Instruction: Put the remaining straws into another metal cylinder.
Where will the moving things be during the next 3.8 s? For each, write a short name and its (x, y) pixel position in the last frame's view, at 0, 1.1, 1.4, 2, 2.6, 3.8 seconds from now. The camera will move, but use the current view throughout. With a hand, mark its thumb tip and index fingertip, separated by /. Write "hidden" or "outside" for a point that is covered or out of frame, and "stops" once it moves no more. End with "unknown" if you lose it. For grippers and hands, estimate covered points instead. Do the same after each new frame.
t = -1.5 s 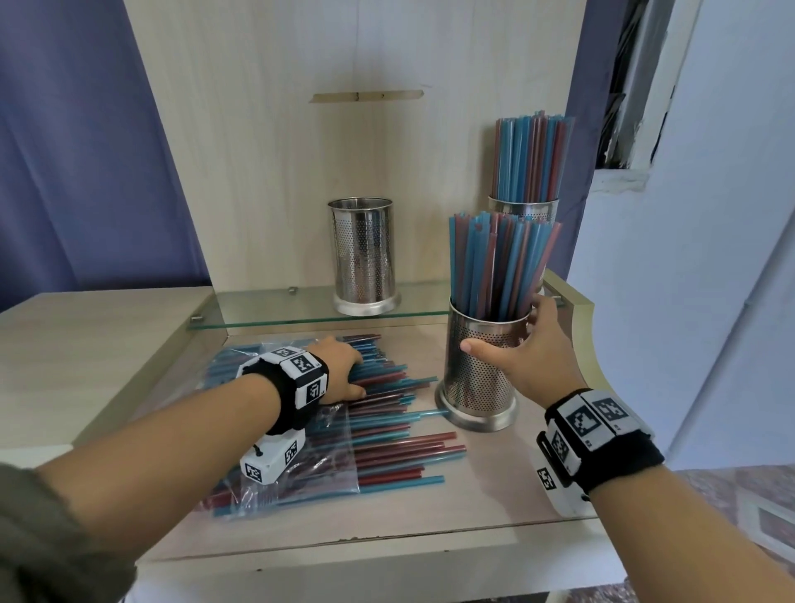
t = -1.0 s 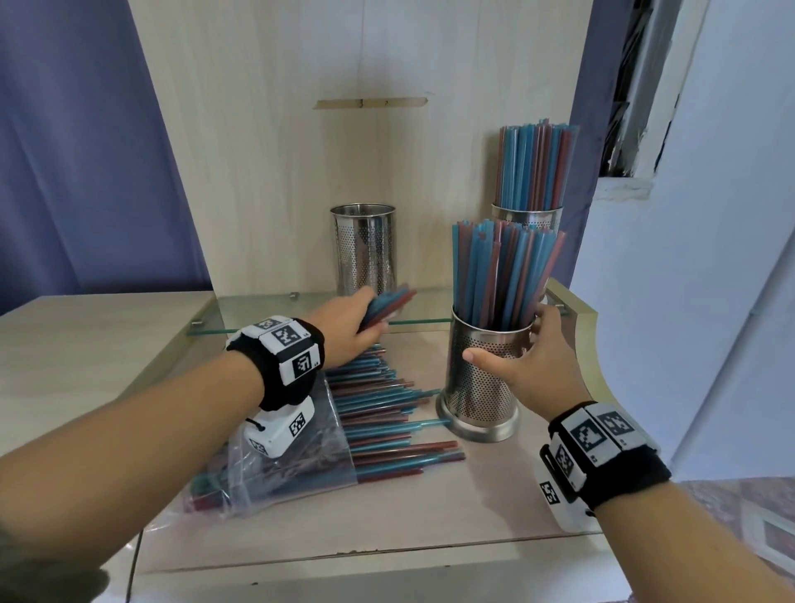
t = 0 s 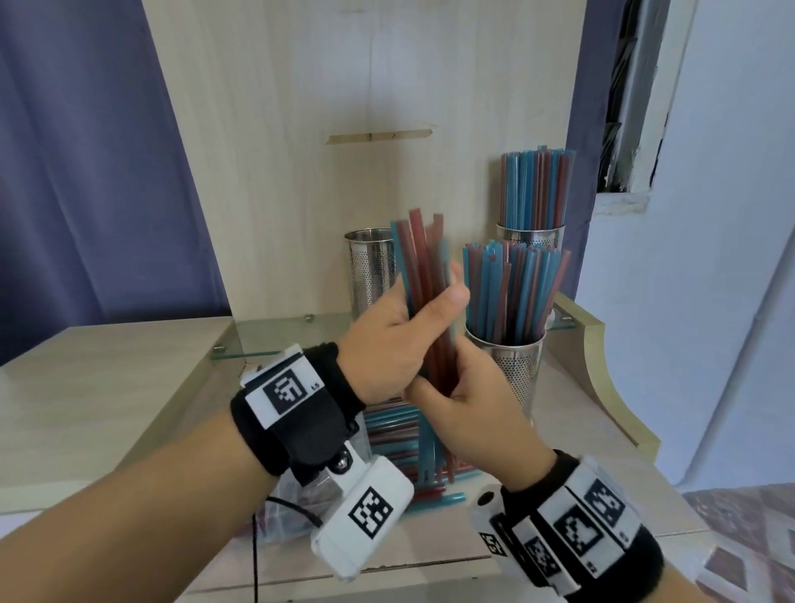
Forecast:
bunch of red and blue straws: (431, 342) (519, 371) (521, 377) (504, 371) (459, 354) (517, 333)
left hand: (465, 280)/(476, 275) (397, 438)/(378, 419) (394, 423)/(380, 418) (400, 318)/(391, 321) (446, 269)/(487, 294) (580, 245)/(500, 163)
right hand: (403, 374)/(410, 363) (483, 374)/(491, 394) (487, 379)/(492, 395) (462, 374)/(474, 384) (413, 384)/(438, 379) (491, 359)/(508, 353)

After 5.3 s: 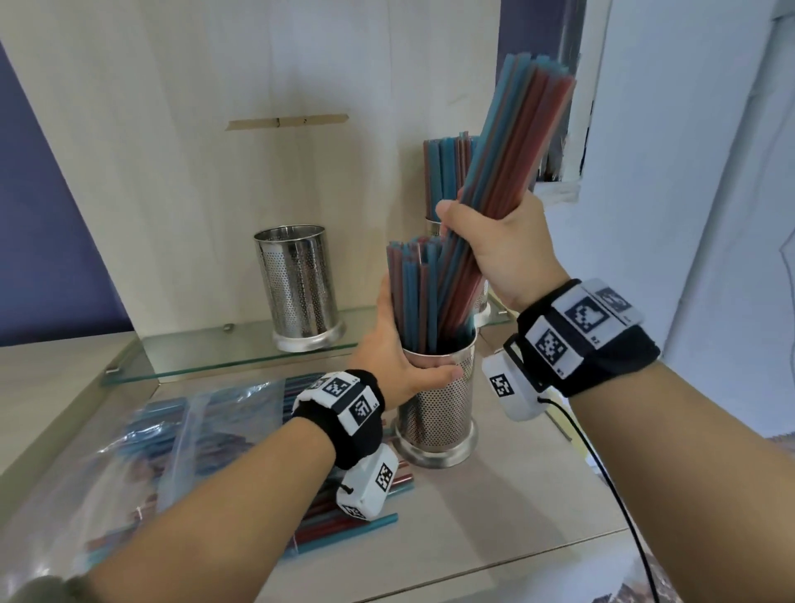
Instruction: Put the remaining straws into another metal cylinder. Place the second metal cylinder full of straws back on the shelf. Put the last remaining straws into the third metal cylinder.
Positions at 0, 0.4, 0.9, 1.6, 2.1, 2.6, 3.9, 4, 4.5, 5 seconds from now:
perforated metal cylinder: (437, 404) (437, 404) (437, 404) (437, 404) (437, 404) (426, 415) (372, 279) (373, 282) (378, 282) (380, 282)
perforated metal cylinder: (299, 287) (299, 287) (299, 287) (299, 287) (299, 287) (299, 287) (305, 288) (305, 288) (303, 289) (328, 316)
bunch of red and blue straws: (497, 199) (472, 250) (453, 290) (449, 309) (448, 323) (446, 325) (386, 207) (388, 214) stops
left hand: (459, 371)/(393, 269) (464, 371)/(385, 274) (457, 371)/(387, 275) (459, 376)/(391, 279) (459, 374)/(390, 279) (442, 397)/(386, 291) (318, 279)/(281, 239) (318, 279)/(281, 239) (315, 280)/(279, 240) (331, 323)/(281, 227)
right hand: (442, 204)/(452, 214) (430, 254)/(457, 251) (416, 284)/(486, 221) (430, 212)/(423, 185) (417, 230)/(392, 182) (422, 323)/(480, 248) (349, 245)/(392, 214) (351, 245)/(395, 215) (360, 249)/(420, 215) (319, 293)/(358, 215)

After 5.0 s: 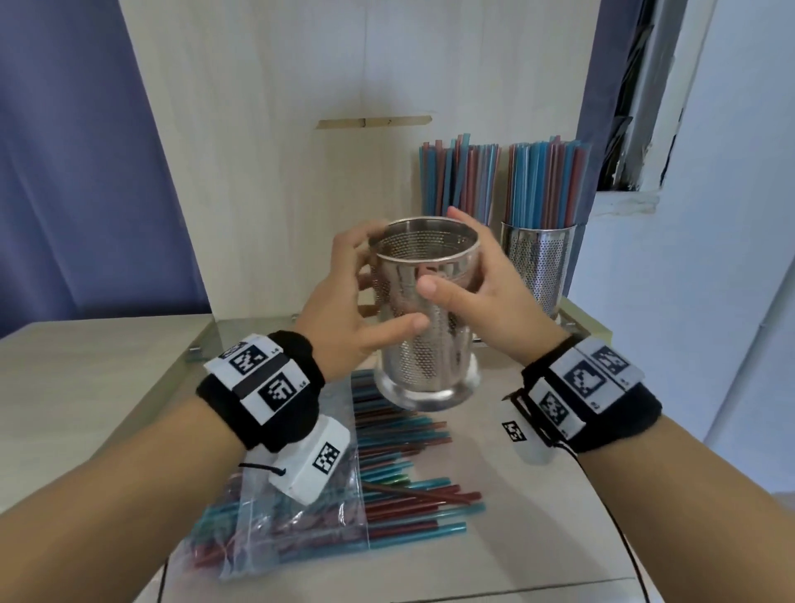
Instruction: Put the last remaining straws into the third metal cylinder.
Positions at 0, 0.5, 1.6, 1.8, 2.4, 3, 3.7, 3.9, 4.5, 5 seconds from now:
perforated metal cylinder: (425, 313) (540, 417) (533, 425) (534, 422) (536, 422) (536, 423) (578, 422) stops
bunch of red and blue straws: hidden hidden (382, 493) (383, 481) (389, 447) (360, 279) (413, 337) (422, 349) (500, 375) (515, 385)
left hand: (430, 321)/(390, 224) (396, 472)/(384, 418) (406, 542)/(379, 450) (403, 516)/(381, 459) (407, 467)/(388, 445) (398, 271)/(388, 289) (444, 283)/(426, 264) (370, 139)/(347, 66) (401, 312)/(395, 309) (385, 445)/(370, 414)
right hand: (418, 290)/(450, 216) (505, 388)/(558, 318) (510, 399)/(552, 334) (513, 399)/(550, 334) (519, 403)/(551, 332) (515, 403)/(552, 332) (393, 395)/(408, 392) (400, 394)/(416, 392) (456, 388)/(470, 393) (468, 401)/(481, 402)

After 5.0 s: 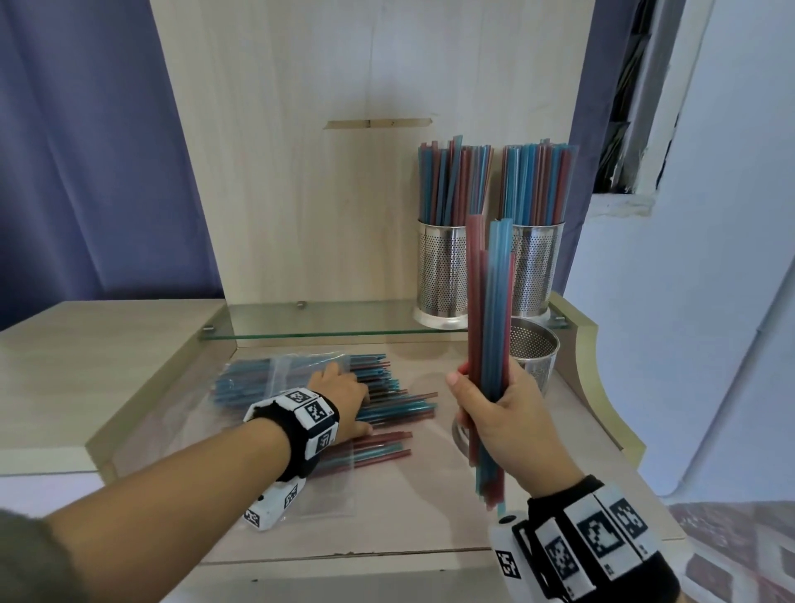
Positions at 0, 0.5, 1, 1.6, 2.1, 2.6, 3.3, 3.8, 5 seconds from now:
perforated metal cylinder: (527, 367) (527, 367) (527, 367) (527, 367) (527, 367) (523, 386) (509, 393) (509, 400) (503, 402)
bunch of red and blue straws: (489, 361) (482, 367) (448, 344) (442, 354) (607, 284) (612, 208) (519, 324) (513, 329) (509, 331)
left hand: (377, 421)/(365, 393) (382, 342)/(378, 341) (429, 303)/(453, 305) (477, 232)/(471, 198) (495, 342)/(468, 277) (538, 390)/(490, 310) (519, 397)/(496, 315) (513, 410)/(492, 314) (374, 392)/(358, 367)
right hand: (448, 373)/(460, 375) (441, 382)/(452, 383) (399, 381)/(418, 364) (417, 395)/(427, 387) (541, 304)/(547, 293) (544, 226)/(553, 221) (496, 332)/(498, 306) (508, 356)/(518, 318) (513, 354)/(522, 318)

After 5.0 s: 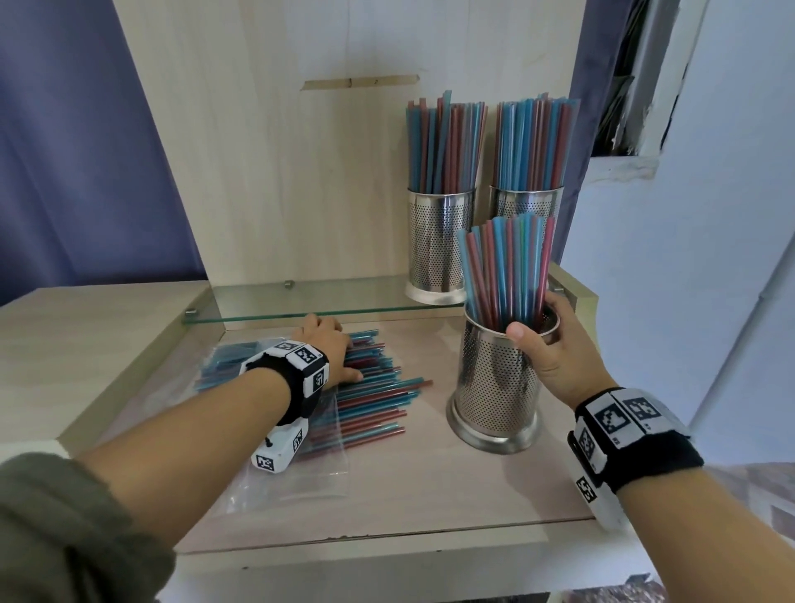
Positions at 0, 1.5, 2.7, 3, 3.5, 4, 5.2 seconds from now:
perforated metal cylinder: (499, 379) (476, 361) stops
bunch of red and blue straws: (504, 305) (488, 285) stops
bunch of red and blue straws: (342, 358) (372, 239) (523, 275) (509, 276) (495, 284) (496, 285) (432, 310)
left hand: (366, 372)/(350, 347) (402, 146)/(405, 173) (411, 394)/(389, 393) (410, 414)/(393, 415) (389, 349)/(381, 349) (380, 381)/(365, 338) (383, 202)/(382, 226)
right hand: (509, 329)/(519, 290) (379, 325)/(409, 242) (479, 311)/(487, 303) (466, 312)/(476, 306) (456, 320)/(463, 313) (451, 322)/(458, 313) (377, 347)/(401, 321)

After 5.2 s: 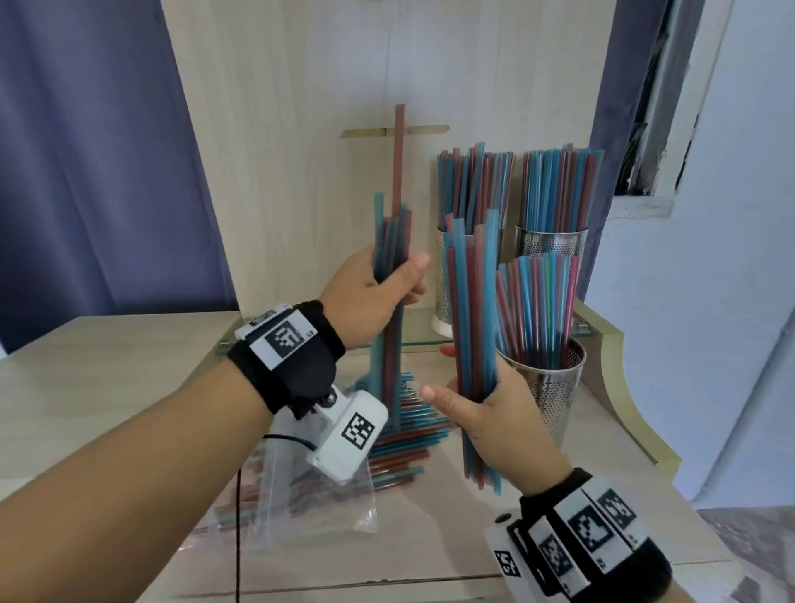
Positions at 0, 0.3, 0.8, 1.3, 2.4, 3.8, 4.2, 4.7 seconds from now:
perforated metal cylinder: (544, 398) (544, 398) (544, 398) (544, 398) (540, 412) stops
bunch of red and blue straws: (475, 351) (445, 346) (456, 362) (474, 374) (594, 244) (524, 314) (544, 326) (554, 334)
left hand: (431, 250)/(426, 270) (441, 260)/(456, 278) (459, 278)/(455, 266) (487, 270)/(469, 205) (563, 389)/(492, 298) (566, 392)/(496, 299) (558, 393)/(492, 301) (430, 391)/(412, 336)
right hand: (421, 387)/(442, 360) (401, 392)/(421, 360) (417, 406)/(444, 406) (439, 425)/(469, 423) (534, 283)/(542, 264) (489, 307)/(553, 241) (516, 299)/(538, 287) (519, 368)/(530, 323)

